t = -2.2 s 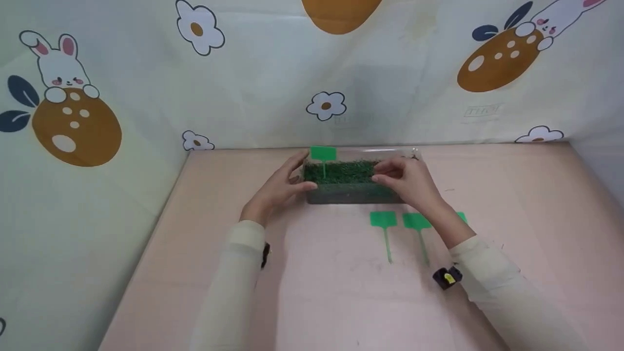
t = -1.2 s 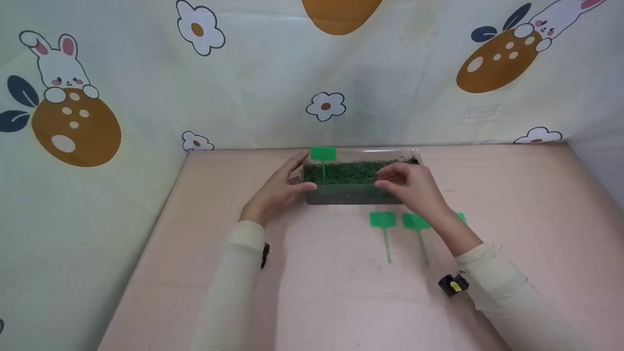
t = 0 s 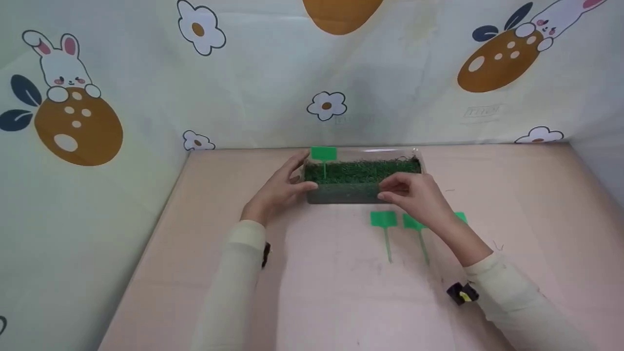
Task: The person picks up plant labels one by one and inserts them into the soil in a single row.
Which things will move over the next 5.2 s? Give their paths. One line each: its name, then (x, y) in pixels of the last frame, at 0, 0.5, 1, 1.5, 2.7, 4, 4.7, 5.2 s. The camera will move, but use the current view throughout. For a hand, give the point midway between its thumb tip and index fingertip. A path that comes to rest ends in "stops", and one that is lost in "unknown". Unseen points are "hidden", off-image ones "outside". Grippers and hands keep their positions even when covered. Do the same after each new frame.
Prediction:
green T-shaped plant label: (384, 221) (384, 221) (384, 221) (384, 221) (367, 229) (365, 232) stops
right hand: (375, 195) (378, 204) (381, 213) (382, 227) (387, 245) (386, 244) (393, 247) (397, 244)

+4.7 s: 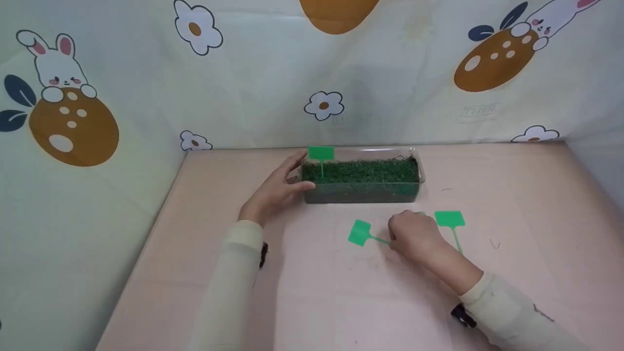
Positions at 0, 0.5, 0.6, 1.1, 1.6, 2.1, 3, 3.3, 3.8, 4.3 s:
green T-shaped plant label: (362, 233) (362, 234) (361, 232) (359, 230) (356, 226) (356, 219) (360, 198) (360, 195) (354, 184) (355, 176)
right hand: (391, 246) (394, 243) (395, 243) (392, 242) (386, 241) (379, 234) (374, 220) (373, 217) (366, 209) (365, 201)

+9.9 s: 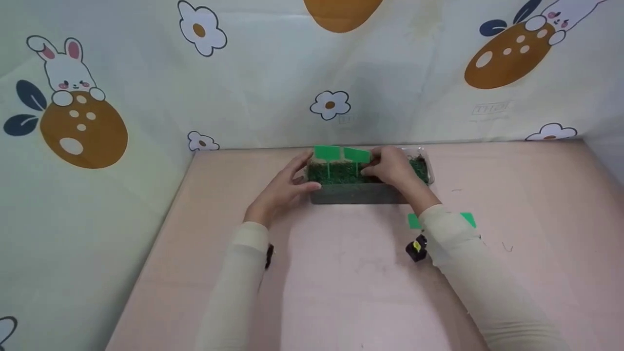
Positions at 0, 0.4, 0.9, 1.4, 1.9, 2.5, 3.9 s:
right hand: (360, 174) (368, 170) (376, 169) (380, 169) (384, 169) (390, 170) (400, 193)

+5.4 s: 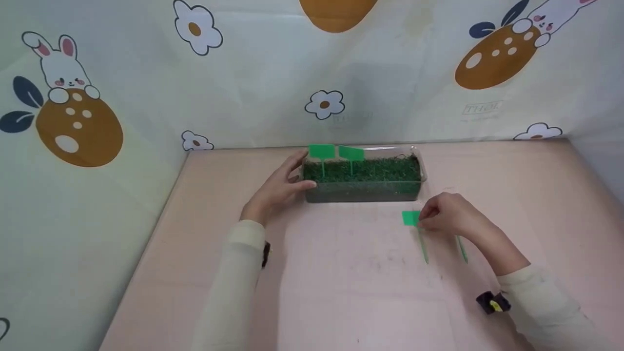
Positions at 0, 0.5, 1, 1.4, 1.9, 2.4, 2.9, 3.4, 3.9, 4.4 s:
green T-shaped plant label: (412, 219) (412, 219) (412, 220) (404, 223) (401, 230) (398, 230) (396, 223) (393, 217) (393, 206) (390, 192)
right hand: (415, 227) (419, 241) (418, 237) (422, 238) (420, 236) (419, 238) (413, 234) (406, 232) (403, 222) (398, 209)

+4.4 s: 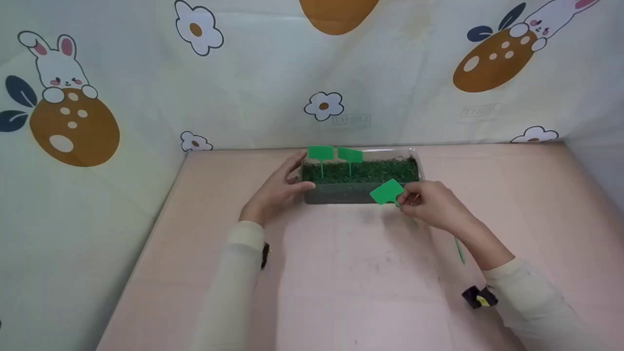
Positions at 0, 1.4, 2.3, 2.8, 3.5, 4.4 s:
green T-shaped plant label: (388, 193) (384, 145) (379, 156) stops
right hand: (396, 210) (379, 160) (374, 167) (376, 172) (376, 171) (397, 165)

